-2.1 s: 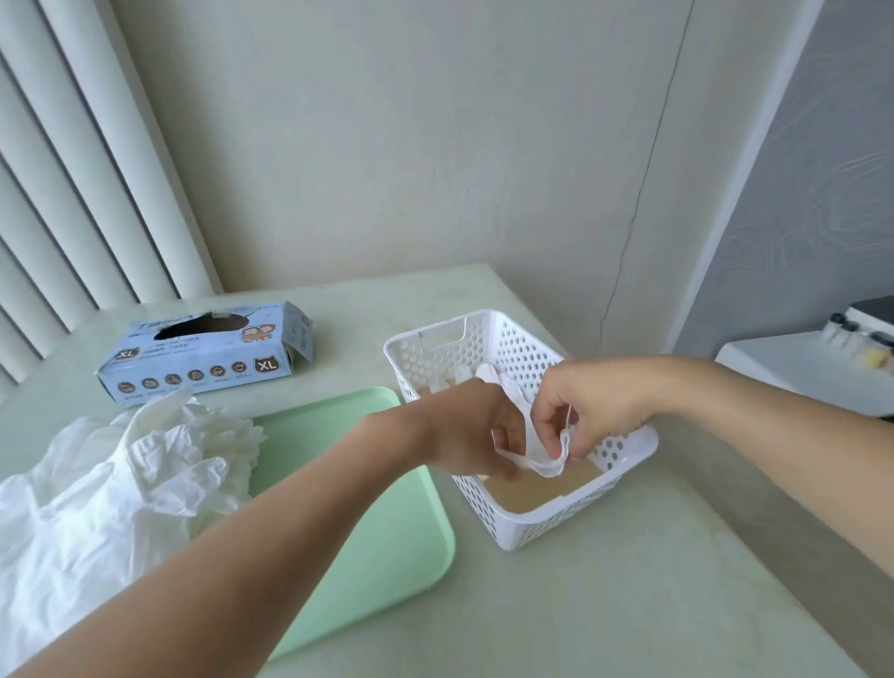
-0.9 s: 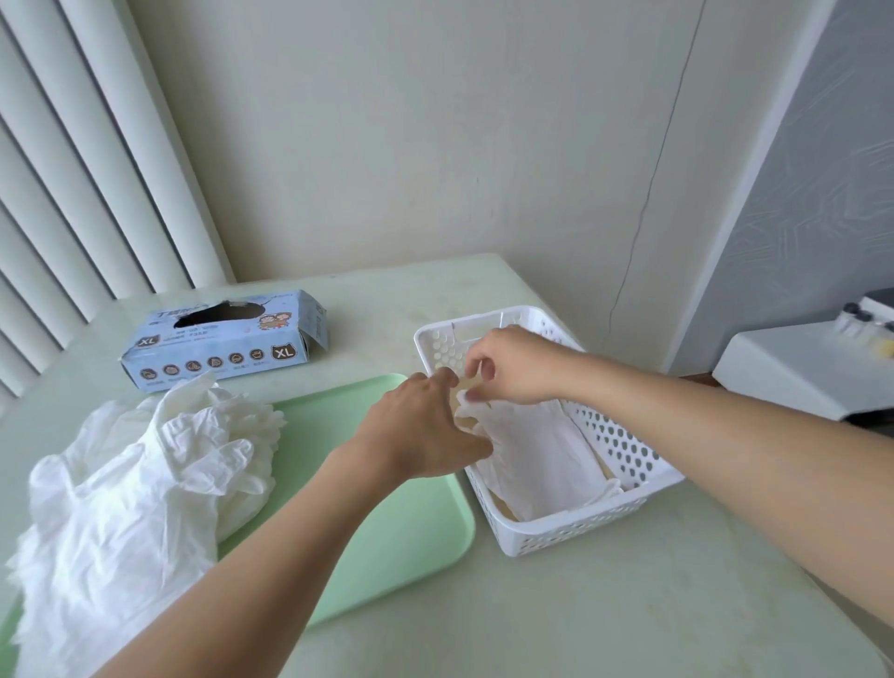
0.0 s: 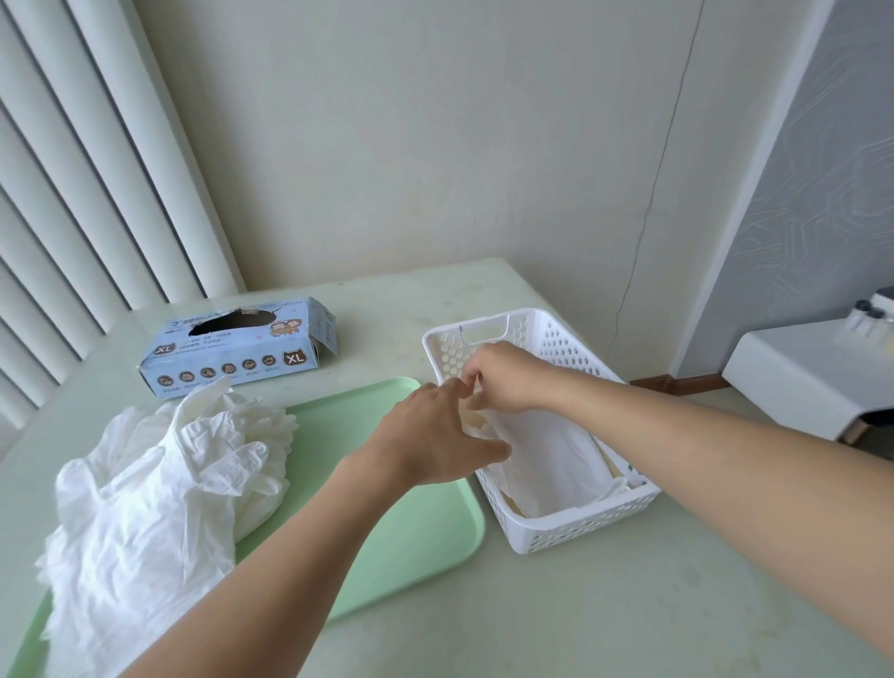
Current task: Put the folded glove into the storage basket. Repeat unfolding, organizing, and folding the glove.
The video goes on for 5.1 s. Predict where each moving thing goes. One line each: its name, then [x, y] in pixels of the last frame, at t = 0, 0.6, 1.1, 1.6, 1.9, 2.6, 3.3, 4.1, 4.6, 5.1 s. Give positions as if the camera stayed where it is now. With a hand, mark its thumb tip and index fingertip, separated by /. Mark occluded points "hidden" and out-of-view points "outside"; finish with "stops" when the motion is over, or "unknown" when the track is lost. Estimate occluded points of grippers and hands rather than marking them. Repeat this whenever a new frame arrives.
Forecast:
white folded glove: [545, 450] [547, 456] [549, 458] [550, 458] [532, 452] [518, 441] stops
white disposable glove: hidden hidden hidden hidden hidden hidden [137, 546] [171, 467] [202, 442] [215, 504]
left hand: [506, 440]/[472, 384] [511, 449]/[481, 402] [513, 451]/[475, 397] [516, 455]/[464, 378] [508, 441]/[461, 373] [349, 376]/[359, 350] [154, 605]/[84, 478] [179, 583]/[189, 565] [307, 513]/[262, 363] [277, 416]/[315, 395]
right hand: [471, 407]/[472, 409] [481, 430]/[473, 426] [476, 439]/[480, 435] [516, 476]/[494, 420] [560, 508]/[492, 413] [433, 372]/[419, 330] [204, 517]/[190, 521] [273, 427]/[241, 446] [297, 395]/[318, 347] [293, 382]/[300, 370]

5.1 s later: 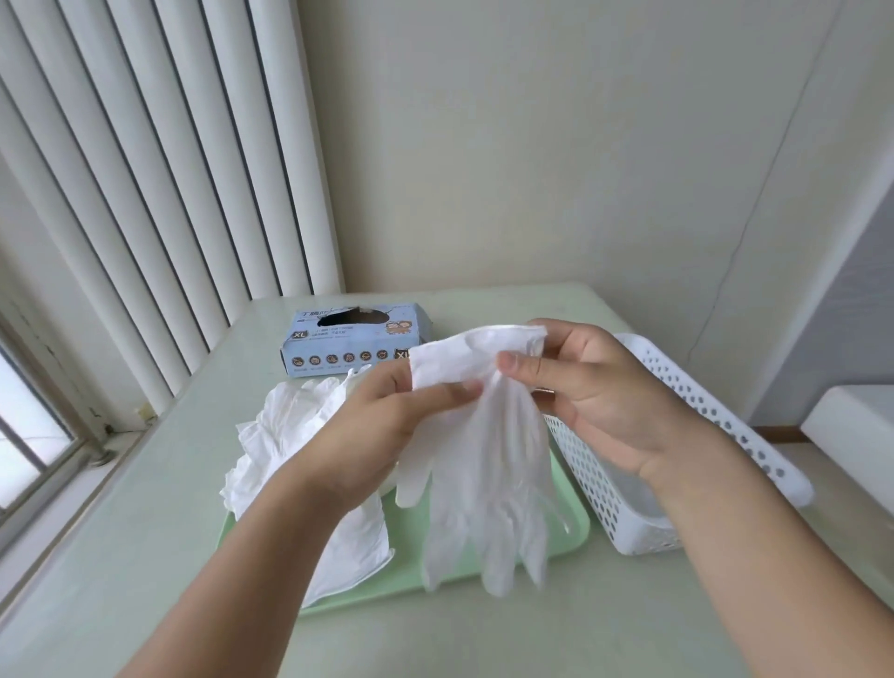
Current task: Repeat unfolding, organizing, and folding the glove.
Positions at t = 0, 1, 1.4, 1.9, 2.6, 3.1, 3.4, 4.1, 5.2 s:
white disposable glove: [482, 440] [467, 437] [475, 476] [501, 497] [493, 524] stops
white disposable glove: hidden hidden hidden hidden [324, 465] [409, 389] [408, 362] [484, 398] [466, 426]
left hand: [474, 392]/[490, 380] [447, 478]/[451, 475] [487, 551]/[450, 558] [503, 518]/[479, 485] [290, 441]/[309, 426] [334, 471]/[280, 392] [457, 394]/[440, 347] [467, 373]/[443, 376] [465, 469]/[469, 468]
right hand: [490, 367]/[481, 359] [510, 477]/[508, 476] [560, 532]/[548, 538] [457, 457]/[467, 428] [331, 536]/[338, 531] [429, 375]/[418, 364] [405, 351]/[397, 366] [493, 355]/[506, 353] [506, 463]/[502, 467]

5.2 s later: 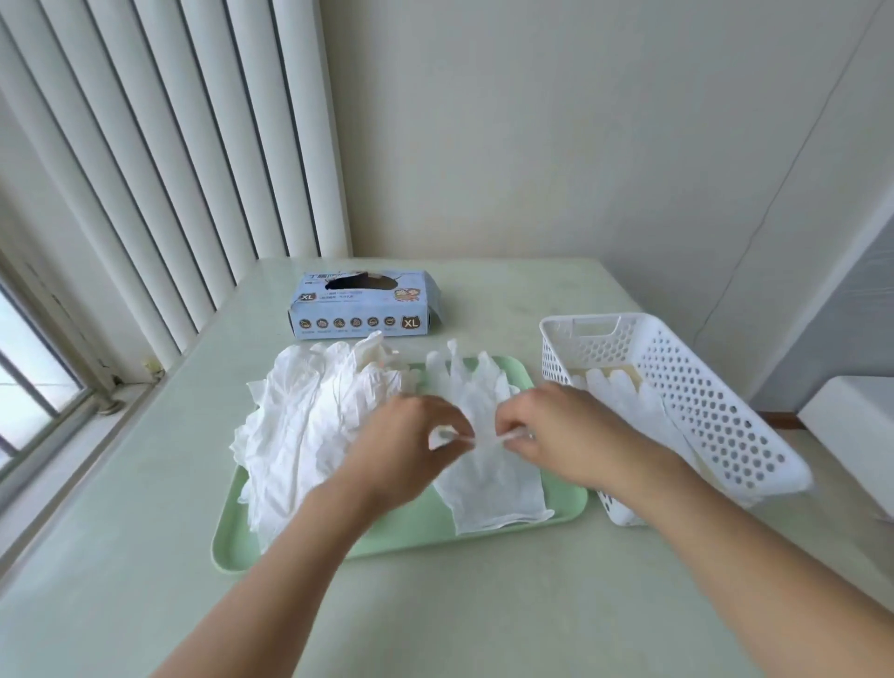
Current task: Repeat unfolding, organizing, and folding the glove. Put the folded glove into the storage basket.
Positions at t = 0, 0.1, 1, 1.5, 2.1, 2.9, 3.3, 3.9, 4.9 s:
white disposable glove: [496, 496] [496, 496] hidden hidden hidden [496, 456] [646, 420] [639, 234] [647, 433]
white disposable glove: [472, 398] [474, 412] [466, 433] [468, 430] [473, 449] [503, 455] [686, 413] [675, 224] [673, 428]
left hand: [470, 440]/[474, 438] [473, 474]/[477, 472] [473, 488]/[451, 433] [466, 496]/[442, 441] [502, 536]/[484, 499] [489, 438]/[486, 451] [629, 251]/[632, 272] [670, 139]/[652, 161] [677, 488]/[655, 481]
right hand: [510, 436]/[506, 440] [519, 462]/[517, 471] [462, 517]/[447, 452] [475, 515]/[423, 454] [516, 498]/[501, 468] [522, 454]/[529, 469] [720, 262]/[679, 269] [712, 150]/[714, 153] [738, 500]/[708, 501]

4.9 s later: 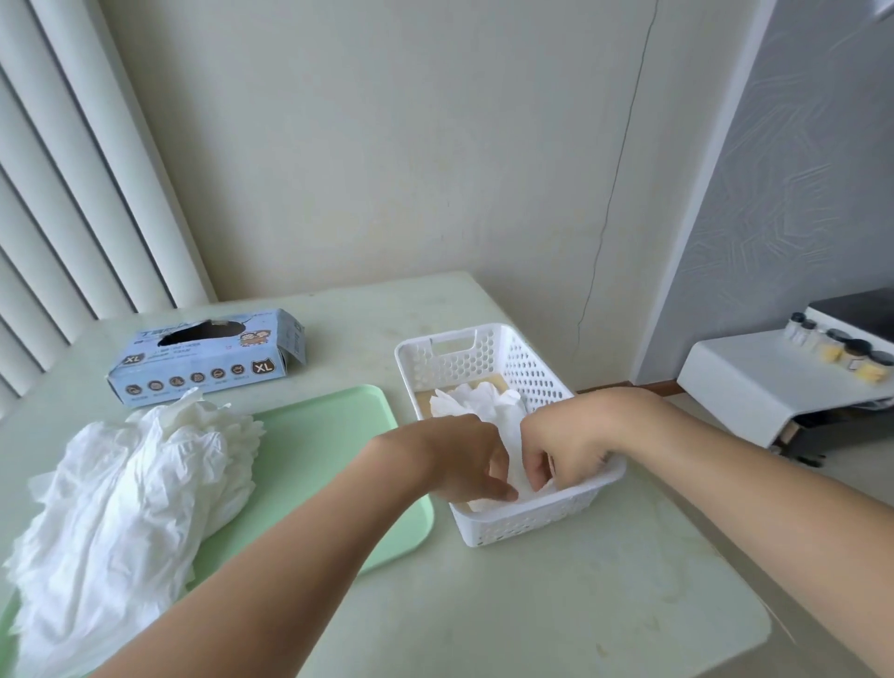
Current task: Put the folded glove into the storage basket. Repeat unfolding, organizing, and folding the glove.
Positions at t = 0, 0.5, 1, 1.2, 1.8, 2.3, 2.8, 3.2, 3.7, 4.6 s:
white disposable glove: [500, 431] [515, 457] [515, 457] [517, 456] [516, 463] [476, 453] stops
white disposable glove: hidden hidden hidden hidden hidden hidden [141, 528] [176, 500] [296, 408] [256, 466]
left hand: [508, 490]/[496, 486] [497, 506]/[480, 465] [494, 523]/[475, 452] [493, 523]/[478, 440] [511, 502]/[486, 424] [430, 393]/[442, 378] [109, 500]/[136, 480] [136, 537]/[102, 467] [133, 545]/[125, 483] [252, 410]/[283, 375]
right hand: [564, 488]/[543, 494] [499, 420]/[469, 363] [486, 413]/[482, 408] [496, 370]/[496, 377] [514, 467]/[512, 436] [442, 388]/[439, 380] [103, 594]/[121, 515] [210, 478]/[215, 504] [313, 414]/[310, 398] [230, 422]/[245, 381]

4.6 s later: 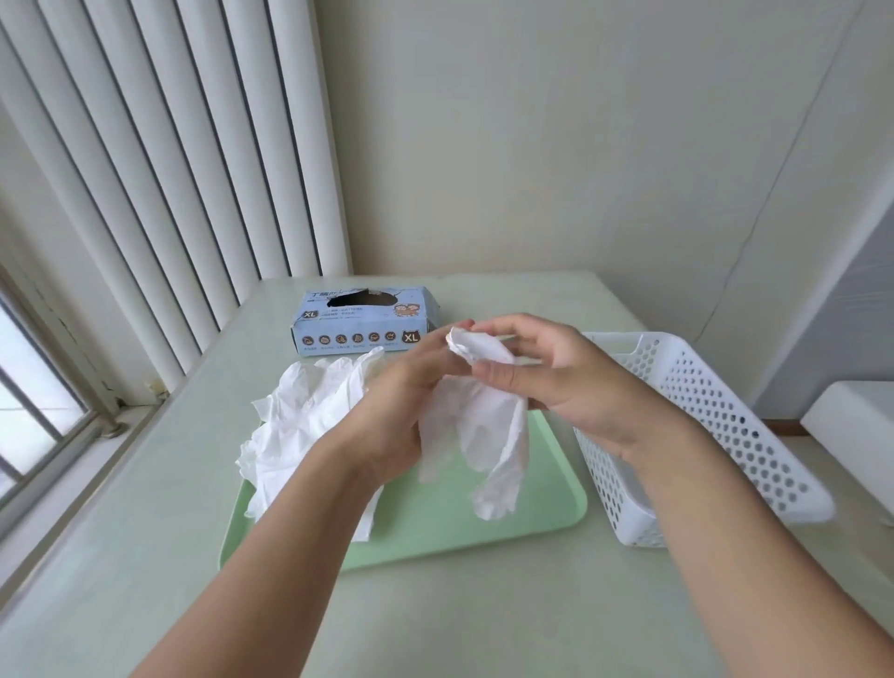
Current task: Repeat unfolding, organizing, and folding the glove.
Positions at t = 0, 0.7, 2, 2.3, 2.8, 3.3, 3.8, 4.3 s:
white disposable glove: [482, 417] [484, 441] [483, 444] [501, 464] [495, 466] stops
left hand: [482, 368]/[491, 342] [467, 381]/[455, 312] [505, 501]/[505, 499] [524, 499]/[494, 430] [512, 497]/[477, 422] [514, 495]/[478, 413] [514, 496]/[480, 414] [512, 475]/[481, 403]
right hand: [475, 374]/[469, 342] [511, 396]/[498, 342] [515, 508]/[510, 509] [526, 399]/[517, 395] [510, 393]/[506, 382] [534, 409]/[526, 401] [496, 398]/[500, 402] [488, 399]/[487, 383]

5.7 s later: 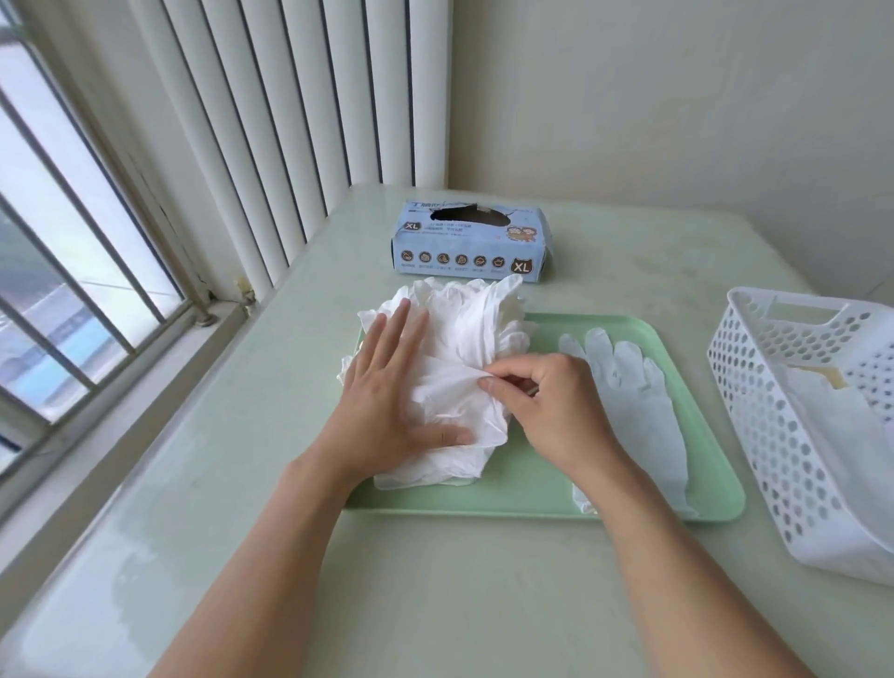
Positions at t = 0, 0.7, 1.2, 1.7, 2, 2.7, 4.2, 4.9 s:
white disposable glove: [454, 377] [619, 285] [712, 310] [674, 373] [686, 350] [678, 346] [607, 384] [618, 409]
left hand: [475, 431]/[419, 309] [469, 369]/[378, 272] [727, 303]/[710, 299] [676, 262]/[666, 298] [669, 244]/[644, 293] [756, 287]/[677, 261] [599, 460]/[618, 453] [642, 487]/[640, 489]
right hand: [486, 382]/[479, 384] [686, 282]/[676, 285] [753, 324]/[724, 336] [738, 317]/[724, 293] [764, 292]/[762, 271] [757, 246]/[778, 272] [660, 447]/[627, 434] [650, 508]/[629, 504]

